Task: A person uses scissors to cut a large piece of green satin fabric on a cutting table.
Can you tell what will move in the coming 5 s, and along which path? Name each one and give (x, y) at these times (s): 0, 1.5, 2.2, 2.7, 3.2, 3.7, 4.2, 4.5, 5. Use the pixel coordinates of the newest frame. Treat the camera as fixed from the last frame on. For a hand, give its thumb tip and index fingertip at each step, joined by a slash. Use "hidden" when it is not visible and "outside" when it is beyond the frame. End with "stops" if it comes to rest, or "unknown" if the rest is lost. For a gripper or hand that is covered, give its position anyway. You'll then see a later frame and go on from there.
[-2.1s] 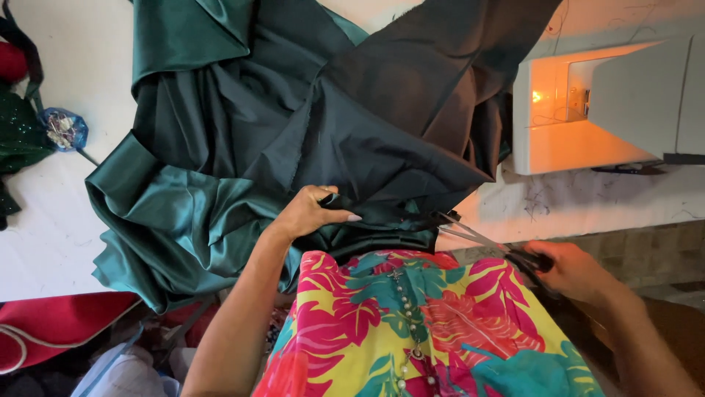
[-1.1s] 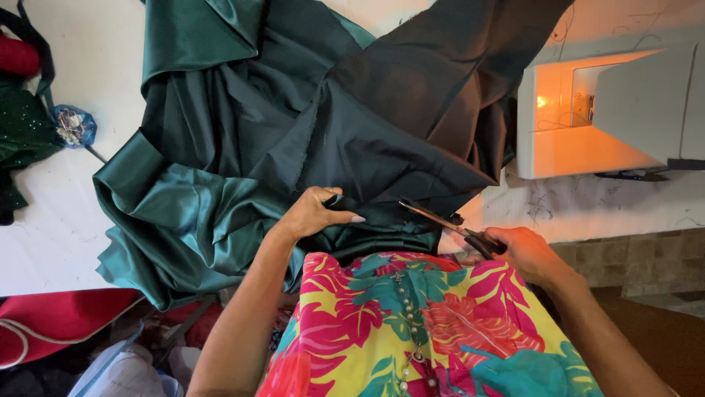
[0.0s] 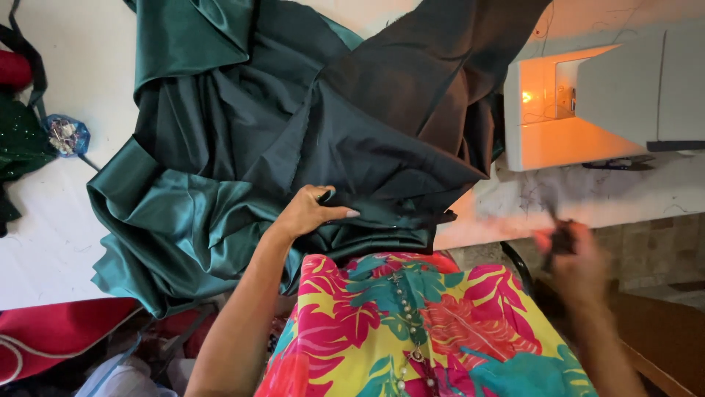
large scissors with dark handles: (559, 229) (453, 209) (442, 210) (443, 210) (444, 209) (437, 211) (430, 209) (433, 209) (436, 209)
left hand: (354, 214)/(331, 197) (351, 207)/(335, 194) (352, 208)/(337, 213) (352, 209)/(330, 215) (350, 209)/(341, 212) (349, 210)/(325, 208) (345, 211)/(335, 213) (352, 213)/(342, 214) (347, 212)/(342, 212)
right hand: (538, 240)/(553, 231) (481, 229)/(490, 216) (457, 235)/(477, 217) (457, 232)/(480, 218) (459, 233)/(480, 219) (450, 236)/(476, 220) (461, 227)/(451, 214) stops

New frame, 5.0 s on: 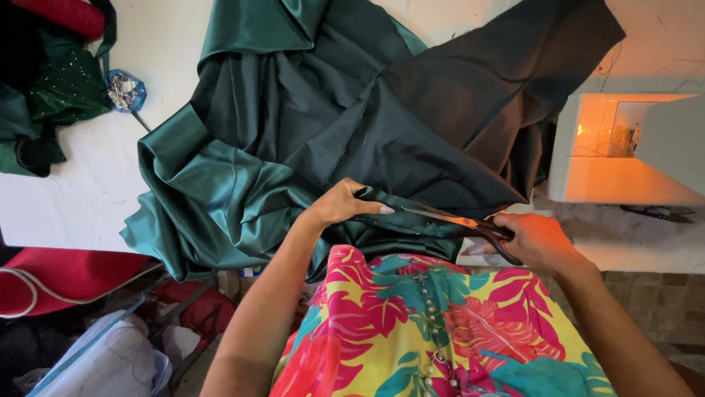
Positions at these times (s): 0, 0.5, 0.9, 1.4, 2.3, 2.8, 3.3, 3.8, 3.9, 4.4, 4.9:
large scissors with dark handles: (469, 224) (470, 225) (465, 225) (458, 222) (456, 223) (453, 223) (449, 222) (452, 222) (449, 221) (448, 221) (443, 219)
left hand: (386, 211)/(379, 210) (390, 206)/(389, 202) (389, 204)/(388, 204) (389, 206)/(385, 200) stops
right hand: (496, 245)/(488, 228) (481, 253)/(489, 232) (475, 256)/(488, 235) (482, 245)/(481, 234) (481, 247)/(478, 235) (479, 245)/(477, 235) (476, 245)/(475, 234) (476, 244)/(473, 233) (475, 245)/(470, 233) (476, 243)/(469, 229) (468, 241)/(470, 234)

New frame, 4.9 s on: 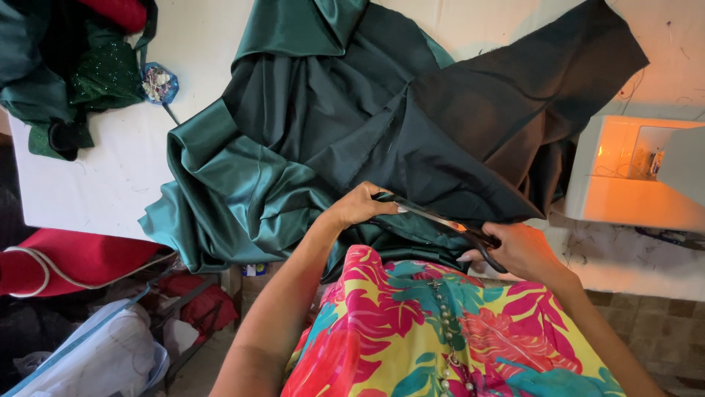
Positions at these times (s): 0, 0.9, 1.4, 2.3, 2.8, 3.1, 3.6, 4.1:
large scissors with dark handles: (459, 228) (446, 222) (441, 220) (447, 226) (447, 225) (437, 221) (431, 219) (425, 217)
right hand: (483, 251)/(485, 245) (454, 257)/(479, 245) (444, 255)/(474, 241) (458, 260)/(484, 247) (478, 247)/(467, 233) (465, 244)/(468, 235) (458, 242)/(449, 225) (452, 241)/(443, 219)

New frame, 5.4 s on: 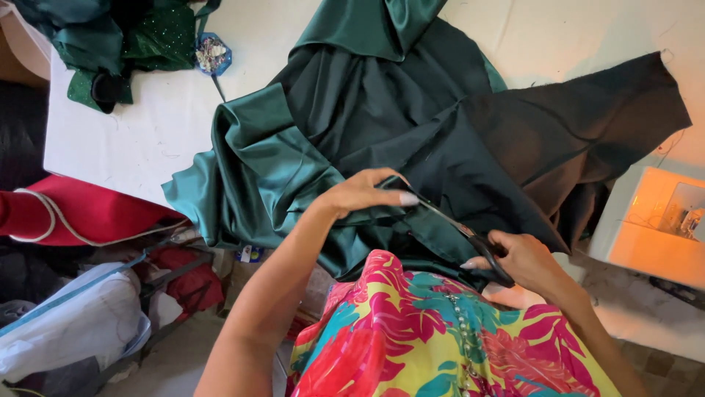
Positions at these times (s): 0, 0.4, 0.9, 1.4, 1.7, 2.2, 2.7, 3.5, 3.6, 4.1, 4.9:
large scissors with dark handles: (466, 232) (489, 240) (501, 236) (507, 237) stops
left hand: (410, 193)/(409, 191) (406, 193)/(401, 186) (412, 212)/(412, 210) (416, 210)/(417, 204) (418, 209)/(419, 204) (417, 214)/(418, 209) (416, 214)/(418, 211) (418, 215)/(419, 209) (418, 217)/(419, 211) stops
right hand: (465, 264)/(503, 261) (513, 270)/(523, 270) (518, 253)/(522, 244) (426, 206)/(425, 198) (426, 210)/(427, 204) (456, 230)/(457, 224) (421, 255)/(420, 251) (417, 251)/(417, 247) stops

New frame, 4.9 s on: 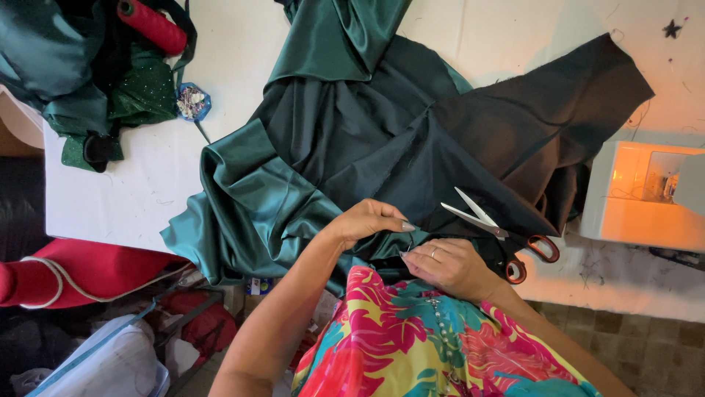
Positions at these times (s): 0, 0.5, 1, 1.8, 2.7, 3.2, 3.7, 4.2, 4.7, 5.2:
large scissors with dark handles: (499, 233) (499, 233) (499, 233) (499, 233) (499, 233) (496, 243) (525, 263) (493, 255) (469, 263) (462, 266)
large green satin fabric: (393, 161) (394, 161) (394, 160) (393, 160) (389, 165) (386, 167) (383, 178) (381, 181) stops
left hand: (409, 225)/(410, 224) (410, 226)/(410, 224) (411, 226)/(410, 224) (413, 224)/(412, 222) (356, 248)/(362, 220) (361, 203)/(370, 201) (387, 231)/(380, 236) (382, 233)/(389, 225) (390, 239)/(396, 231) (389, 243)/(395, 233)
right hand: (405, 263)/(407, 257) (405, 262)/(408, 258) (407, 257)/(410, 257) (411, 250)/(410, 250) (514, 277)/(540, 249) (518, 276)/(532, 260) (552, 294)/(535, 290) (528, 281)/(537, 272) (505, 289)/(520, 279) (501, 291)/(517, 282)

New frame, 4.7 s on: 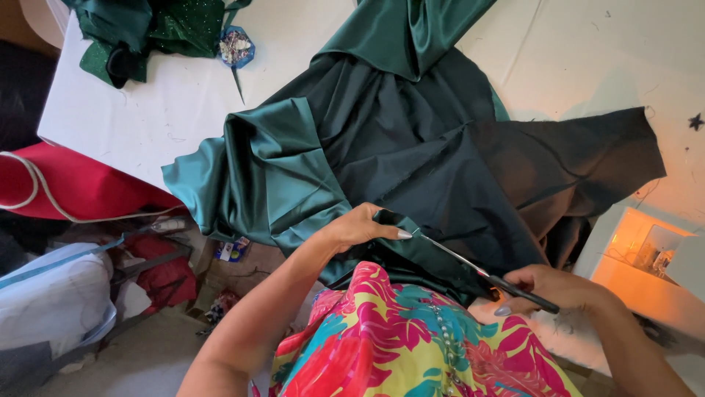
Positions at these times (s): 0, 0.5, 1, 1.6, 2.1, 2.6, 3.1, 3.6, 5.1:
large scissors with dark handles: (485, 275) (477, 276) (465, 271) (448, 265) (446, 265) (438, 259) (437, 257) (437, 257) (430, 251)
left hand: (407, 234)/(412, 229) (404, 238)/(410, 231) (407, 236)/(408, 229) (408, 237)/(400, 231) (407, 237)/(402, 230) (408, 235)/(401, 230) (407, 233)/(400, 228) (398, 243)/(397, 230) (391, 234)/(388, 227)
right hand: (496, 311)/(511, 305) (491, 313)/(507, 308) (476, 305)/(488, 301) (455, 300)/(471, 297) (454, 303)/(472, 299) (446, 296)/(463, 291) (445, 296)/(462, 289) (449, 295)/(469, 290) (440, 289)/(464, 279)

